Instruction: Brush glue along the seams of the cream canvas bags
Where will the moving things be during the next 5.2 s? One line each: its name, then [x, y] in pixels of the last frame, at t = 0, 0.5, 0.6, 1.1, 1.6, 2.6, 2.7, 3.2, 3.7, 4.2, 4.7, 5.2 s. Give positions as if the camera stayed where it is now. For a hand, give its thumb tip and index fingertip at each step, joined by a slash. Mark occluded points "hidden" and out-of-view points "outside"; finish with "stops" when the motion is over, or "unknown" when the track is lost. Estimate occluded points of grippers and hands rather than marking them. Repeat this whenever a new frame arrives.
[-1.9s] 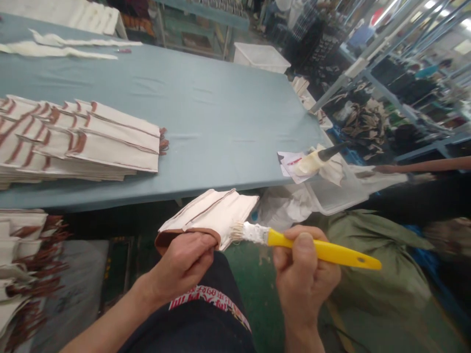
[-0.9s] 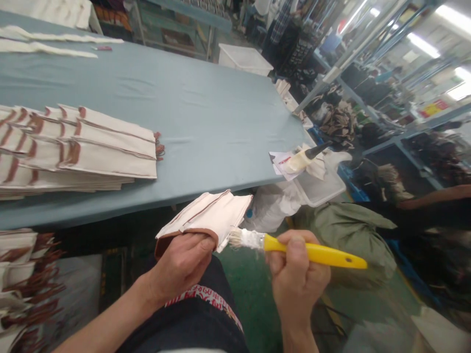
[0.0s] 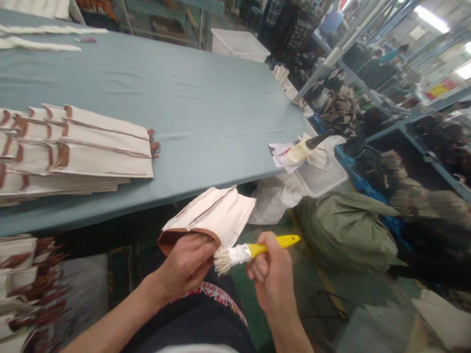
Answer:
yellow-handled glue brush: [259, 249] [267, 262] [275, 260] [275, 235] [248, 226] [268, 214] [272, 220] [266, 217] [288, 229] [335, 229] [307, 214] [330, 263]
cream canvas bag with brown trim: [210, 219] [214, 227] [214, 230] [216, 246] [223, 269] [213, 250] [217, 250] [228, 251] [261, 282] [282, 268] [274, 260] [255, 280]
left hand: [207, 250]/[218, 263] [217, 260]/[230, 269] [218, 262]/[231, 272] [222, 282]/[236, 292] [234, 319]/[248, 322] [221, 291]/[236, 295] [226, 291]/[241, 297] [235, 289]/[254, 297] [251, 265]/[254, 264] [263, 270]/[258, 261] [262, 291]/[271, 303] [243, 281]/[252, 294]
right hand: [269, 230]/[263, 243] [275, 241]/[268, 254] [283, 239]/[275, 252] [281, 220]/[276, 228] [244, 204]/[245, 221] [283, 202]/[269, 209] [280, 203]/[268, 215] [281, 206]/[264, 213] [286, 231]/[277, 224] [335, 222]/[314, 220] [312, 207]/[295, 208] [334, 249]/[314, 258]

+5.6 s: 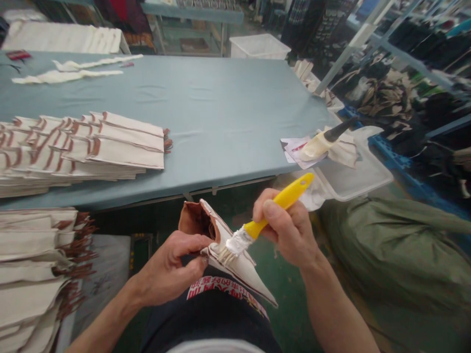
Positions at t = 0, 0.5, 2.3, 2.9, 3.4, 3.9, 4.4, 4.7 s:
yellow-handled glue brush: [265, 219] [272, 216] [226, 259] [211, 224] [191, 229] [160, 230] [120, 231] [73, 230]
cream canvas bag with brown trim: [227, 251] [228, 260] [181, 244] [181, 230] [170, 222] [151, 207] [140, 195] [133, 195]
left hand: [208, 255]/[220, 268] [209, 249]/[218, 262] [172, 243]/[193, 240] [171, 221]/[192, 215] [160, 212]/[181, 207] [138, 197]/[160, 196] [124, 193]/[141, 190] [128, 200]/[145, 191]
right hand: [262, 198]/[254, 224] [266, 200]/[256, 221] [197, 252]/[198, 254] [193, 222]/[192, 222] [177, 216]/[176, 221] [145, 219]/[146, 219] [116, 222]/[115, 218] [58, 218]/[70, 215]

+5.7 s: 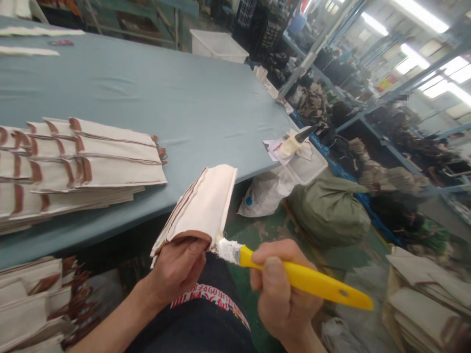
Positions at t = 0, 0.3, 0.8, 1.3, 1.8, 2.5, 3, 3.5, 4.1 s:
yellow-handled glue brush: [287, 272] [280, 251] [281, 245] [299, 184] [307, 178] [316, 184] [307, 175] [284, 187] [260, 203]
cream canvas bag with brown trim: [199, 213] [198, 213] [207, 209] [241, 197] [260, 193] [264, 185] [277, 184] [258, 190] [209, 202]
left hand: [195, 246]/[214, 245] [193, 244]/[209, 246] [203, 238]/[218, 243] [242, 221]/[255, 225] [264, 213]/[275, 217] [265, 205]/[278, 209] [274, 192]/[283, 199] [263, 193]/[271, 197] [237, 190]/[241, 193]
right hand: [263, 259]/[254, 260] [257, 241]/[247, 246] [264, 234]/[254, 244] [295, 172]/[290, 188] [301, 167]/[298, 180] [313, 178]/[307, 192] [298, 179]/[291, 174] [276, 193]/[270, 192] [247, 197]/[247, 205]

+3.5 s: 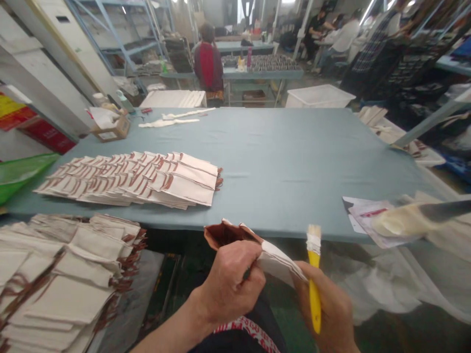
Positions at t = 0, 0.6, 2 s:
yellow-handled glue brush: [314, 277] [258, 274] [222, 180]
cream canvas bag with brown trim: [261, 255] [210, 238] [200, 174]
left hand: [254, 262]/[262, 275] [224, 241]/[227, 247] [184, 172]/[193, 170]
right hand: [295, 276]/[289, 270] [242, 255]/[250, 266] [218, 186]/[214, 184]

